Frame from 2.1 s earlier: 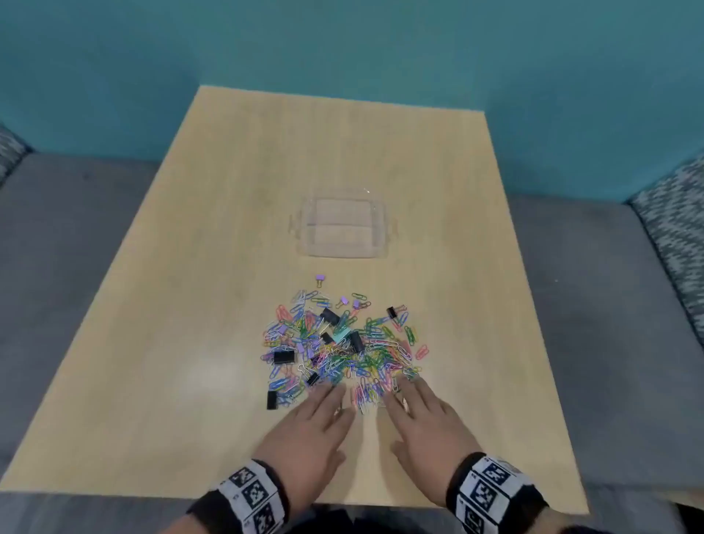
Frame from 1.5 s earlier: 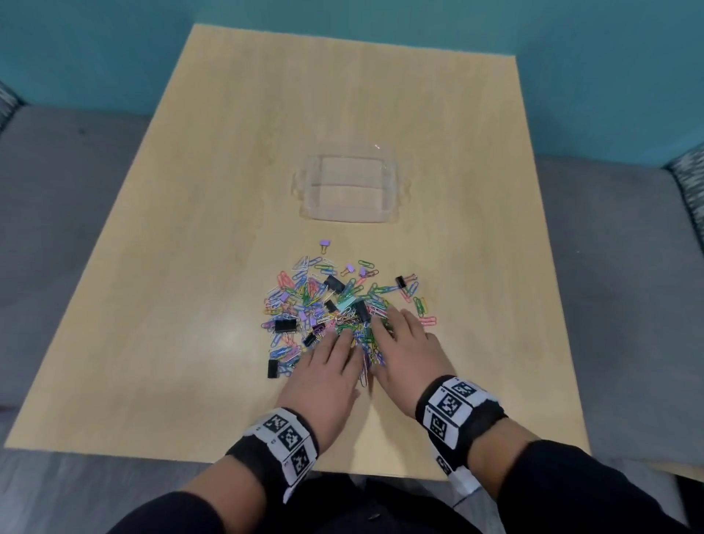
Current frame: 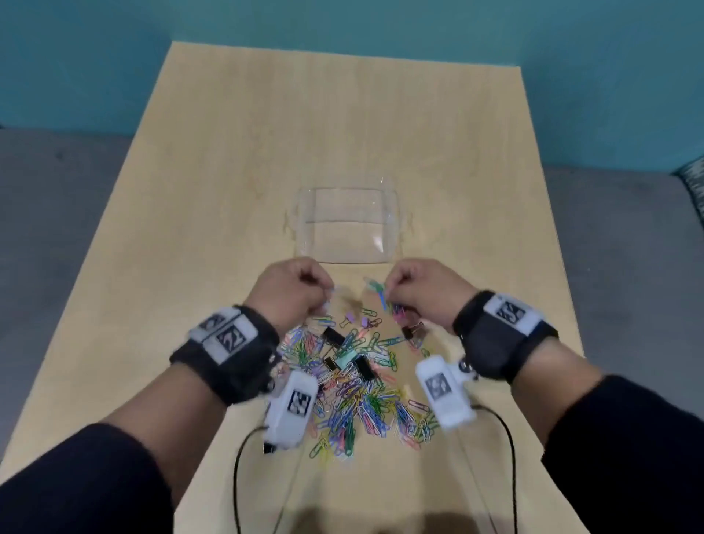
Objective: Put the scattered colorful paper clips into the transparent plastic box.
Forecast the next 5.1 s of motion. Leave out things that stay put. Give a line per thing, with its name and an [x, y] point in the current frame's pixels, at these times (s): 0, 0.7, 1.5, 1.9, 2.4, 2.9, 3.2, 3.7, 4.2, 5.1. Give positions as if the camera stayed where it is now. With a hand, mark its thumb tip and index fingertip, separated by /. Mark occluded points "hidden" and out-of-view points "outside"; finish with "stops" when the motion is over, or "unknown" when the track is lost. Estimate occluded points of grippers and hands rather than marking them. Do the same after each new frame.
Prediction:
colorful paper clips: [354, 380] [347, 384] [338, 363] [356, 380] [354, 389] [350, 378] [346, 390] [337, 379] stops
large black binder clip: [280, 390] [280, 390] [280, 390] [280, 390] [280, 390] [280, 390] [280, 390] [280, 390] [281, 390] [250, 390]
left hand: [318, 301]/[330, 294] [335, 413]/[341, 413] [343, 427]/[354, 378] [340, 413]/[348, 406] [331, 404]/[332, 398] [322, 291]/[321, 281] [327, 217]/[325, 214] [246, 323]/[249, 311] [248, 403]/[268, 380] [255, 503]/[270, 465]
right hand: [391, 298]/[390, 297] [427, 396]/[433, 403] [379, 419]/[367, 388] [391, 407]/[385, 403] [397, 408]/[396, 409] [384, 294]/[389, 290] [371, 221]/[372, 216] [416, 372]/[407, 347] [395, 468]/[396, 411] [387, 507]/[376, 438]

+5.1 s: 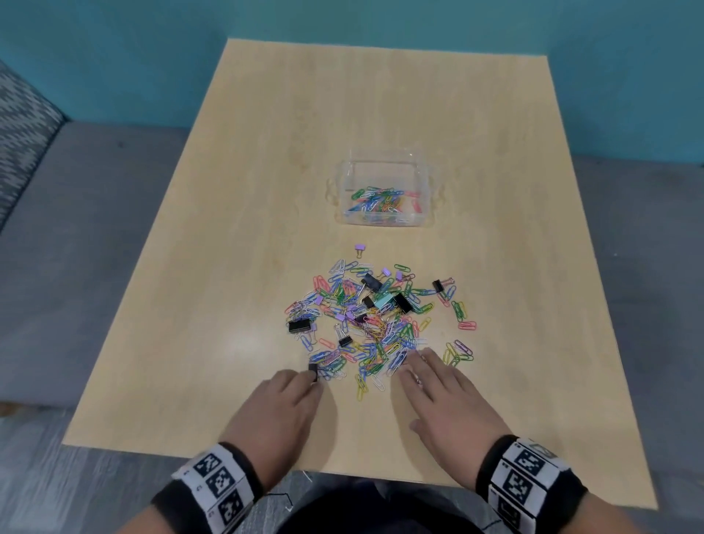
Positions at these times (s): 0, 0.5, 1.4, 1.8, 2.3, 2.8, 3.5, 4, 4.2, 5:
colorful paper clips: [372, 325] [376, 325] [376, 322] [375, 313] [381, 313] [381, 323] [390, 364] [393, 343] [392, 348] [392, 331]
medium black binder clip: [312, 371] [278, 364] stops
small black binder clip: [345, 341] [345, 341] [336, 340] [326, 339] stops
left hand: [303, 419]/[315, 391] [254, 413]/[274, 391] [331, 392]/[326, 364] [345, 395]/[344, 363] [316, 394]/[306, 367] [328, 392]/[319, 370] [375, 413]/[357, 353] [371, 374]/[377, 361] [360, 377]/[367, 371] [374, 303]/[374, 291]
right hand: [420, 435]/[410, 375] [383, 438]/[365, 394] [392, 413]/[386, 362] [373, 398]/[369, 351] [355, 393]/[355, 347] [377, 418]/[371, 370] [421, 396]/[443, 339] [430, 380]/[407, 359] [430, 374]/[410, 360] [419, 308]/[427, 298]

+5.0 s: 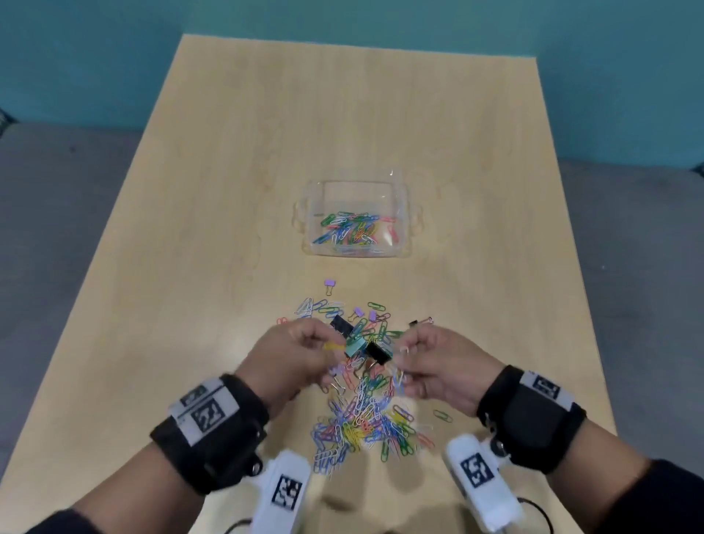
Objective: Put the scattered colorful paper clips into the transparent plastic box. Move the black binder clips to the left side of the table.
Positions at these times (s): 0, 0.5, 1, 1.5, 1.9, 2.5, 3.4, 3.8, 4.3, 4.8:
colorful paper clips: [361, 391] [359, 397] [369, 394] [364, 403] [365, 389] [355, 369] [364, 405] [359, 390] [352, 390] [347, 396]
left hand: [339, 361]/[340, 349] [334, 220]/[338, 211] [335, 502]/[345, 455] [329, 485]/[330, 440] [355, 467]/[356, 416] [354, 426]/[358, 396] [337, 413]/[339, 418] [331, 230]/[332, 231] [265, 315]/[270, 299] [307, 457]/[308, 421]
right hand: [391, 365]/[400, 354] [388, 216]/[395, 208] [418, 449]/[415, 395] [411, 442]/[413, 391] [384, 470]/[383, 410] [384, 422]/[368, 387] [403, 410]/[405, 410] [389, 232]/[395, 226] [426, 339]/[400, 322] [416, 373]/[382, 331]

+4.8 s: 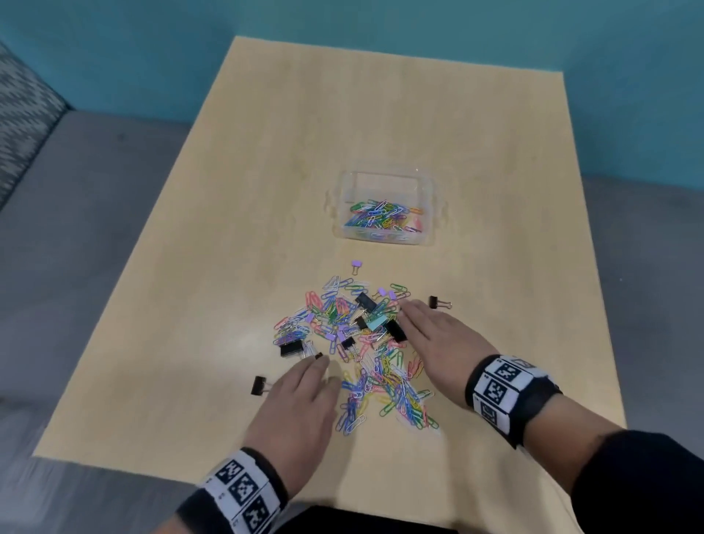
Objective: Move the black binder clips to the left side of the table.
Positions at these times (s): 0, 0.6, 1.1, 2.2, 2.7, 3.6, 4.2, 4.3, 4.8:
large black binder clip: [292, 348] [273, 359] [243, 353] stops
small black binder clip: [318, 357] [319, 365] [319, 365] [319, 365] [319, 365] [325, 361] [329, 377] [319, 385] [289, 377]
small purple binder clip: [332, 336] [332, 336] hidden hidden [309, 377] [289, 377] [275, 377] [276, 378] [255, 377]
left hand: [329, 414]/[330, 385] [285, 403]/[283, 376] [297, 360]/[297, 326] [267, 399]/[296, 354] [260, 440]/[280, 402] [310, 419]/[328, 386] [310, 425]/[329, 389] [300, 433]/[317, 399] [309, 472]/[315, 433]
right hand: [434, 350]/[403, 309] [411, 413]/[427, 376] [407, 413]/[419, 363] [404, 408]/[415, 354] [407, 452]/[411, 396] [412, 454]/[404, 441] [418, 455]/[410, 442] [418, 457]/[410, 440] [415, 470]/[405, 442]

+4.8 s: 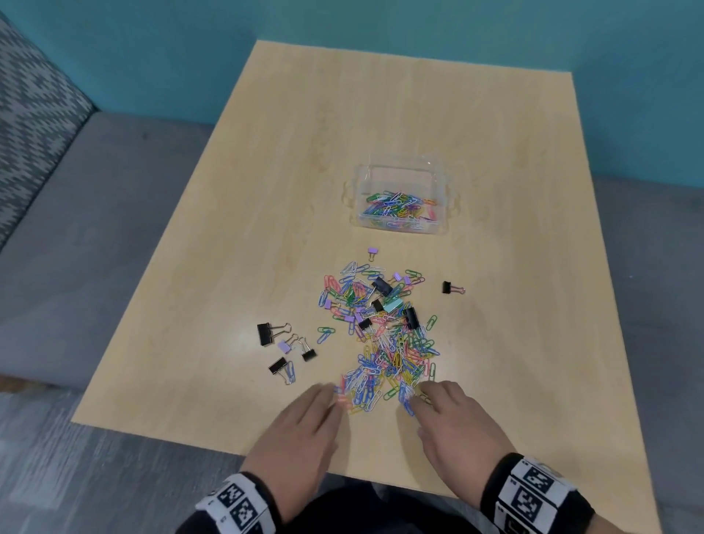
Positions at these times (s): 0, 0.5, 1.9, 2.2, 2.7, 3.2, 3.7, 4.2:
small black binder clip: [309, 355] [309, 355] [313, 382] [291, 384] [307, 377] [287, 382] [288, 376] [288, 376]
left hand: [329, 443]/[334, 408] [319, 431]/[306, 399] [301, 421]/[306, 387] [292, 430]/[287, 404] [294, 436]/[292, 409] [285, 450]/[285, 404] [322, 454]/[332, 412] [361, 387]/[350, 357]
right hand: [430, 442]/[420, 416] [436, 437]/[424, 413] [435, 431]/[427, 415] [436, 432]/[428, 415] [462, 430]/[456, 409] [476, 438]/[469, 413] stops

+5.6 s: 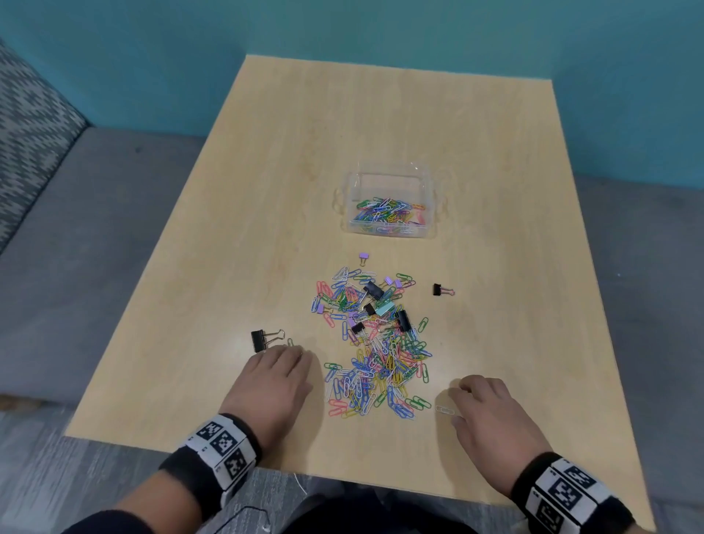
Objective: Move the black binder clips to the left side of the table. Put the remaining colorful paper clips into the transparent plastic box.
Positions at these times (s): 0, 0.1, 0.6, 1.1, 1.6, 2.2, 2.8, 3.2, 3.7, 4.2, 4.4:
colorful paper clips: [374, 352] [374, 352] [374, 352] [374, 352] [380, 353] [373, 337] [379, 346] [385, 359] [385, 335] [384, 342] [384, 342]
small purple binder clip: [343, 324] [343, 324] [343, 324] [345, 323] [297, 360] [297, 360] [297, 360] [297, 360] [297, 360] [297, 360] hidden
left hand: [306, 387]/[303, 361] [312, 383]/[308, 358] [321, 387]/[320, 364] [351, 368]/[341, 332] [350, 396]/[341, 368] [371, 382]/[373, 338] [345, 384]/[364, 369] [347, 390]/[361, 379] [368, 282]/[372, 276] [361, 212]/[365, 201] [345, 319]/[353, 308]
right hand: [463, 436]/[458, 410] [463, 437]/[457, 409] [465, 439]/[458, 411] [465, 439]/[458, 411] [438, 433]/[428, 400] [389, 389]/[380, 348] [415, 386]/[394, 366] [410, 368]/[402, 365] [412, 285]/[412, 276] [424, 213]/[419, 203] [448, 327]/[431, 314]

